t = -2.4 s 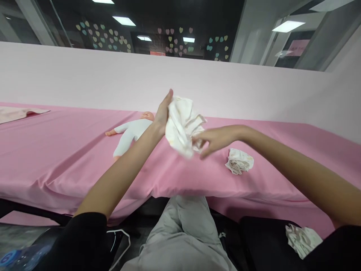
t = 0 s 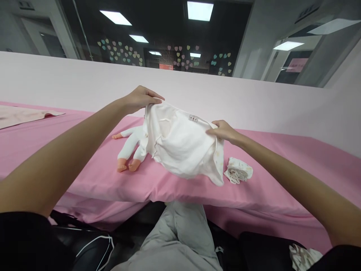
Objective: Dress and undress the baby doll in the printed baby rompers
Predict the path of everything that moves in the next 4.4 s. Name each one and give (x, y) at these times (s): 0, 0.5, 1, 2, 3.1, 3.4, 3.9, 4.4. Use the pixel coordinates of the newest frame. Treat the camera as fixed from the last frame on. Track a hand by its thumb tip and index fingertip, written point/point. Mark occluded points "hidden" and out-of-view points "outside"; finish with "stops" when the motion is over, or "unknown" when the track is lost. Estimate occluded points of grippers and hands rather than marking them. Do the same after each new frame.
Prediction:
white printed baby shirt: (183, 143) (182, 142) (186, 158) (185, 151) (171, 146) stops
baby doll: (135, 140) (135, 140) (135, 140) (135, 140) (145, 136) (161, 133) (192, 145) (189, 148)
left hand: (164, 104)/(164, 101) (158, 117)/(160, 116) unknown
right hand: (210, 131)/(211, 131) (222, 135)/(220, 133) (217, 130)/(216, 130) (208, 140)/(206, 140) (152, 136)/(153, 134) (167, 133)/(168, 130) (198, 146)/(196, 145) (198, 148)/(201, 143)

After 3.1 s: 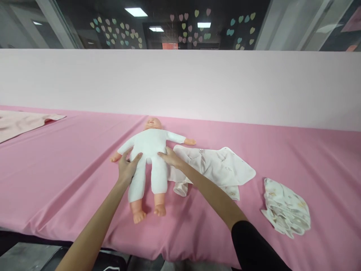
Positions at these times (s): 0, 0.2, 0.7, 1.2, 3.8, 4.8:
white printed baby shirt: (210, 167) (210, 167) (210, 167) (210, 167) (210, 167) (186, 168)
baby doll: (150, 151) (170, 150) (214, 166) (210, 170) (211, 169) (212, 163)
left hand: (142, 153)/(135, 148) (163, 156)/(151, 146) (208, 169)/(200, 157) (196, 179)/(194, 168) unknown
right hand: (159, 153)/(160, 149) (180, 155)/(180, 148) (225, 173)/(221, 167) (223, 171)/(225, 159) (268, 183)/(262, 176) (192, 137)/(197, 135)

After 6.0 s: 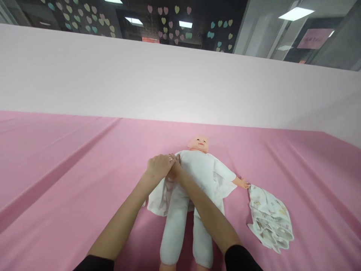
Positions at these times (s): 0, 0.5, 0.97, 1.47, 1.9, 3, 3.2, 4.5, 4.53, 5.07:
white printed baby shirt: (160, 194) (166, 185) (175, 170) (175, 162) (181, 168) (173, 166) (171, 166) (177, 179) (177, 178) (181, 175)
baby doll: (195, 183) (202, 190) (202, 190) (202, 190) (201, 192) (193, 184) (187, 186) (182, 187) stops
left hand: (174, 160)/(168, 165) (176, 154)/(170, 162) (191, 143)/(191, 146) (200, 169)/(204, 152) (218, 185)/(221, 179) (213, 153)/(216, 139) (212, 153)/(213, 141) unknown
right hand: (164, 171)/(160, 163) (205, 152)/(207, 157) (202, 150)/(202, 158) (198, 152)/(199, 158) (216, 155)/(216, 157) unknown

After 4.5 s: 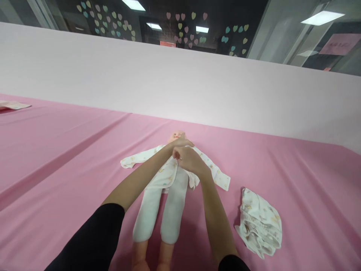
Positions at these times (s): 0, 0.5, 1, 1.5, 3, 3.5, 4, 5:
white printed baby shirt: (170, 172) (175, 170) (178, 166) (177, 164) (117, 237) stops
white printed baby pants: (260, 223) (260, 223) (260, 223) (260, 223) (260, 223) (264, 226) outside (187, 234)
left hand: (192, 144)/(192, 138) (171, 153)/(169, 145) (179, 152)/(179, 145) (169, 146)/(169, 148) (148, 202)/(145, 201) (143, 209)/(144, 203) outside (180, 166)/(183, 151)
right hand: (182, 161)/(174, 161) (180, 157)/(184, 160) (181, 154)/(183, 153) (191, 152)/(191, 159) unknown

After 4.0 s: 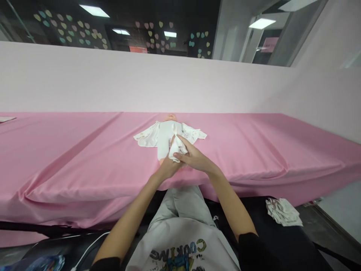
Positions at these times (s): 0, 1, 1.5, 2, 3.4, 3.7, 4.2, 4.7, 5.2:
white printed baby pants: (178, 149) (179, 132) (178, 110) (192, 123) (193, 141) (194, 137) (188, 151) (184, 151) (187, 150)
left hand: (186, 148)/(189, 149) (171, 98)/(171, 96) (161, 65)/(164, 75) (193, 94)/(194, 106) (181, 121)/(190, 122) (183, 122)/(188, 122) (184, 139)/(181, 140) (174, 132)/(177, 135) (182, 141)/(184, 140)
right hand: (175, 150)/(174, 135) (198, 90)/(196, 88) (203, 83)/(196, 86) (191, 82)/(197, 88) (200, 127)/(198, 127) (200, 113)/(197, 114) (187, 132)/(187, 132) (178, 140)/(180, 142) (186, 131)/(185, 131)

